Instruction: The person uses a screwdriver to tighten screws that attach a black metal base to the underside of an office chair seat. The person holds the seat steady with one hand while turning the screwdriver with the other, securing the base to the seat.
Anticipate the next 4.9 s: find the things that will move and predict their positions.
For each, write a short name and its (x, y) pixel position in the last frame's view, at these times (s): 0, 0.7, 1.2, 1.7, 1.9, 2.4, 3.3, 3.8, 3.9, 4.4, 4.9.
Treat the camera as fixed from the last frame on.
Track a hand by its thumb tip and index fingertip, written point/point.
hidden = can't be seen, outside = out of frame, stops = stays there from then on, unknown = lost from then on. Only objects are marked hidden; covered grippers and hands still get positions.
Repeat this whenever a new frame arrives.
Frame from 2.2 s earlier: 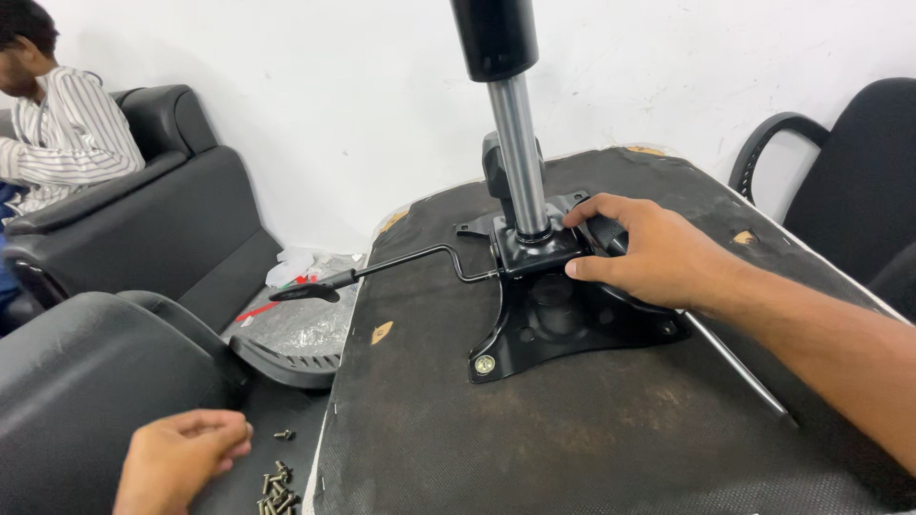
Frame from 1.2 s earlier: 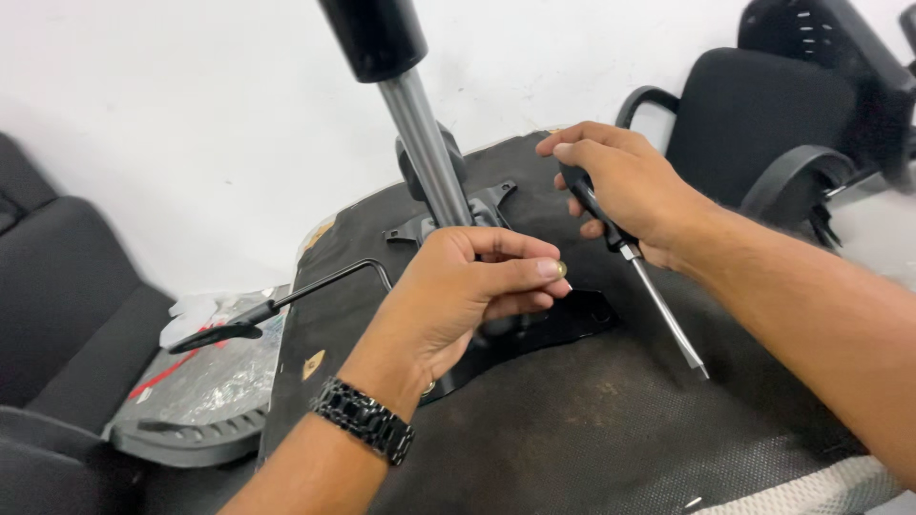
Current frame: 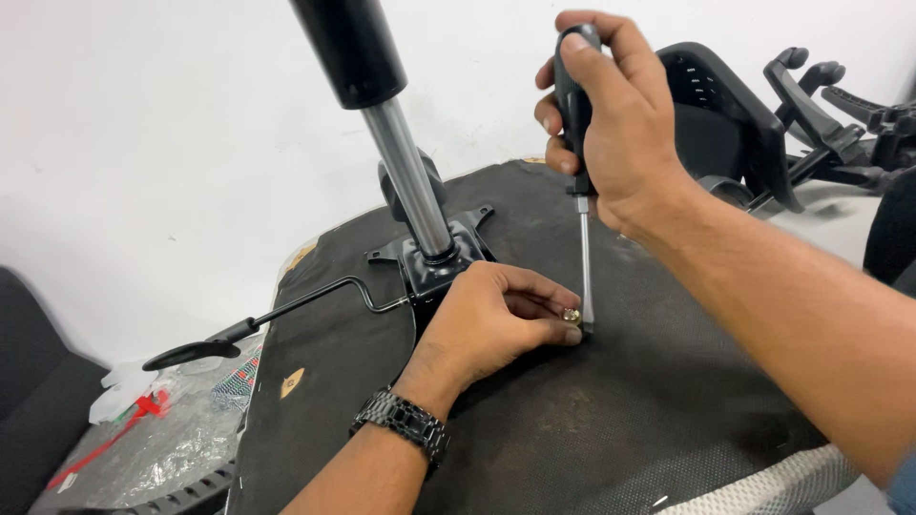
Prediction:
black-handled screwdriver: (580, 182) (560, 180) (561, 187) (575, 189) (584, 191) (587, 191) (585, 190) (596, 189) (595, 190) (592, 193) (584, 199)
left hand: (578, 337)/(574, 307) (578, 338)/(566, 320) (583, 339)/(565, 322) stops
right hand: (574, 47)/(561, 31) (545, 53)/(533, 36) (548, 70)/(547, 34) (581, 64)/(580, 28) (578, 74)/(594, 40) (599, 60)/(599, 37) (593, 89)/(583, 19) (589, 111)/(614, 35) (586, 115)/(615, 31) (580, 119)/(609, 31) (569, 140)/(577, 53)

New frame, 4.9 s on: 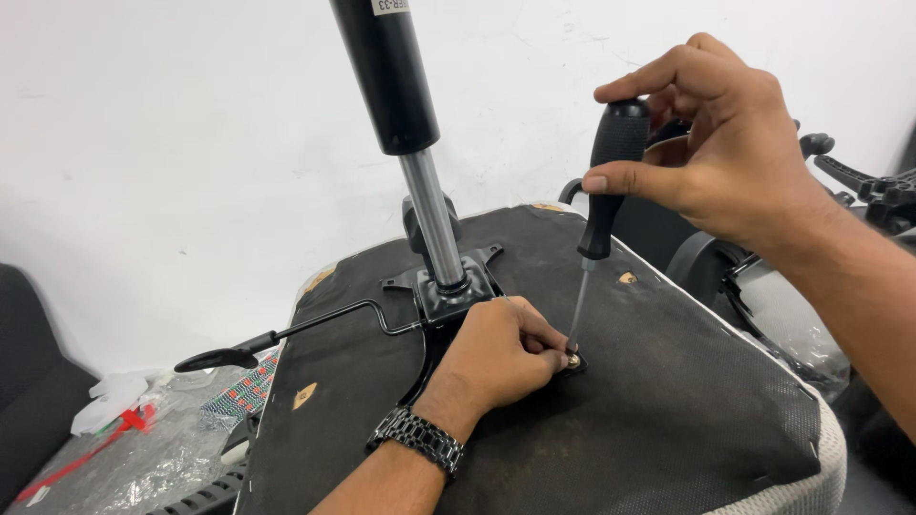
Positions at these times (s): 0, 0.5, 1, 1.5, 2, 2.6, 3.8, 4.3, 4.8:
left hand: (565, 361)/(567, 353) (578, 368)/(566, 354) (572, 365)/(570, 353) (570, 367)/(568, 355) (575, 374)/(568, 357) (577, 373)/(565, 356) (577, 372)/(567, 354) (575, 367)/(568, 354) (582, 376)/(568, 355)
right hand: (587, 183)/(600, 110) (593, 167)/(587, 108) (589, 160)/(584, 108) (613, 153)/(600, 99) (618, 153)/(595, 106) (591, 177)/(585, 107) (580, 183)/(567, 106) (576, 193)/(558, 91) (590, 209)/(578, 114)

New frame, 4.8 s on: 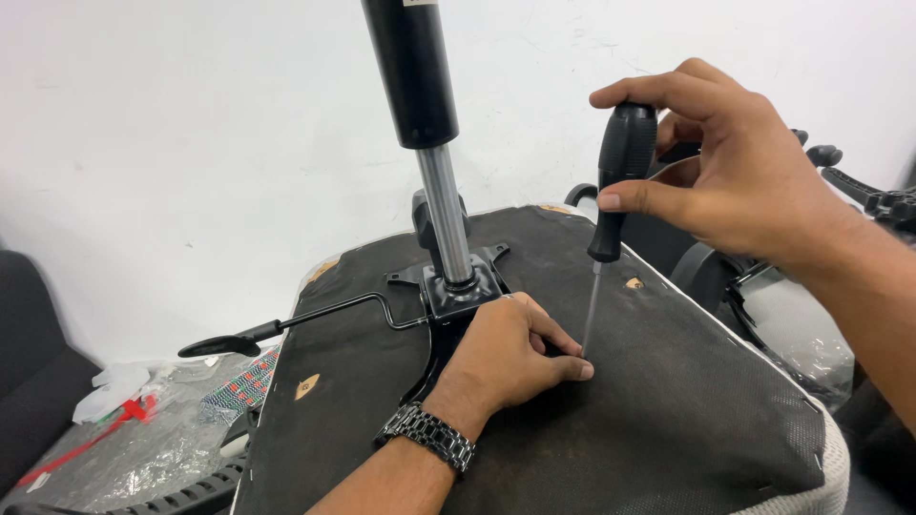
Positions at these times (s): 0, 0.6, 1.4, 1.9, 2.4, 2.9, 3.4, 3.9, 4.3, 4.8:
black-handled screwdriver: (607, 239) (615, 241) (625, 244) (637, 249) (633, 247) (621, 245) (630, 247) (630, 246) (623, 244) (620, 246)
right hand: (605, 211)/(598, 115) (635, 181)/(617, 95) (647, 190)/(635, 105) (656, 204)/(671, 127) (638, 201)/(691, 125) (634, 197)/(665, 105) (653, 199)/(682, 108) (651, 205)/(655, 112) (646, 200)/(637, 103) (637, 214)/(624, 100)

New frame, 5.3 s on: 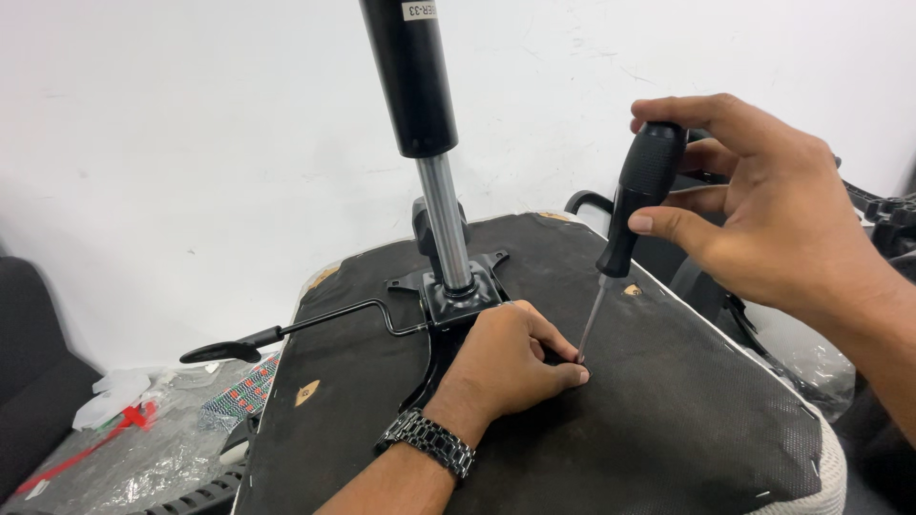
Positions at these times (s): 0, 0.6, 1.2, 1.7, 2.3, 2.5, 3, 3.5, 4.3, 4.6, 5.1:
right hand: (638, 217)/(637, 115) (648, 224)/(651, 123) (632, 236)/(632, 117) (635, 217)/(658, 119) (617, 212)/(628, 119) (643, 209)/(646, 116) (646, 215)/(661, 121) (643, 212)/(636, 129) (637, 217)/(640, 125) (634, 220)/(622, 108) (645, 199)/(630, 101)

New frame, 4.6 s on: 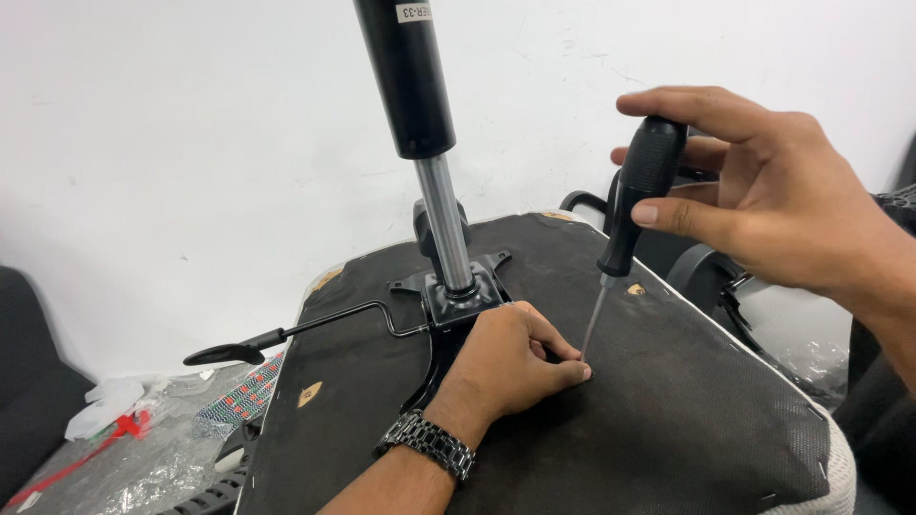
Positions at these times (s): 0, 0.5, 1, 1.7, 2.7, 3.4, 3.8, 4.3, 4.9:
left hand: (588, 378)/(571, 366) (576, 383)/(572, 362) (569, 369)/(571, 362) (582, 376)/(571, 367) (593, 377)/(571, 369) stops
right hand: (631, 217)/(617, 105) (642, 197)/(625, 98) (632, 190)/(620, 102) (620, 203)/(632, 127) (630, 222)/(624, 126) (632, 211)/(636, 105) (628, 196)/(643, 112) (641, 202)/(645, 120) (628, 191)/(644, 116)

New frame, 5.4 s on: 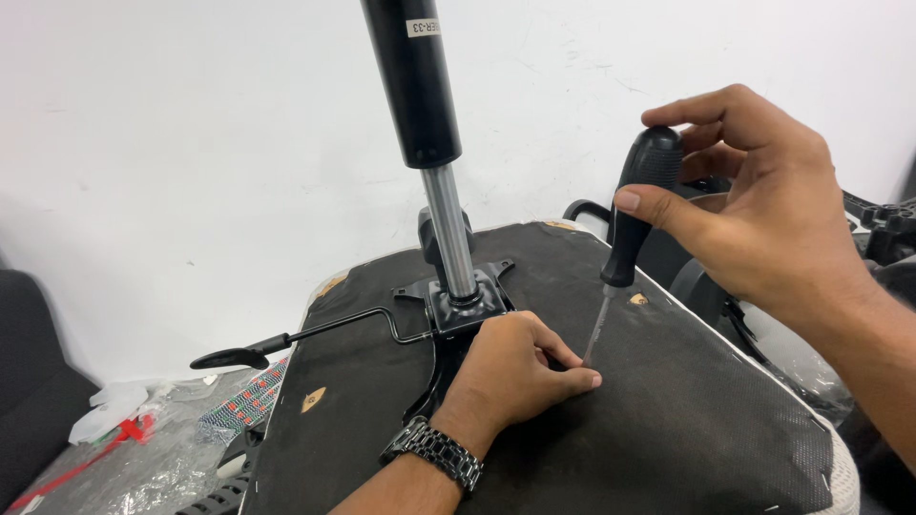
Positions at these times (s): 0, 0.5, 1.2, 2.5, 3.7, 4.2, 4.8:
right hand: (628, 202)/(655, 133) (637, 197)/(654, 134) (648, 184)/(649, 128) (624, 187)/(637, 131) (634, 181)/(642, 124) (629, 183)/(636, 123) (619, 187)/(632, 129)

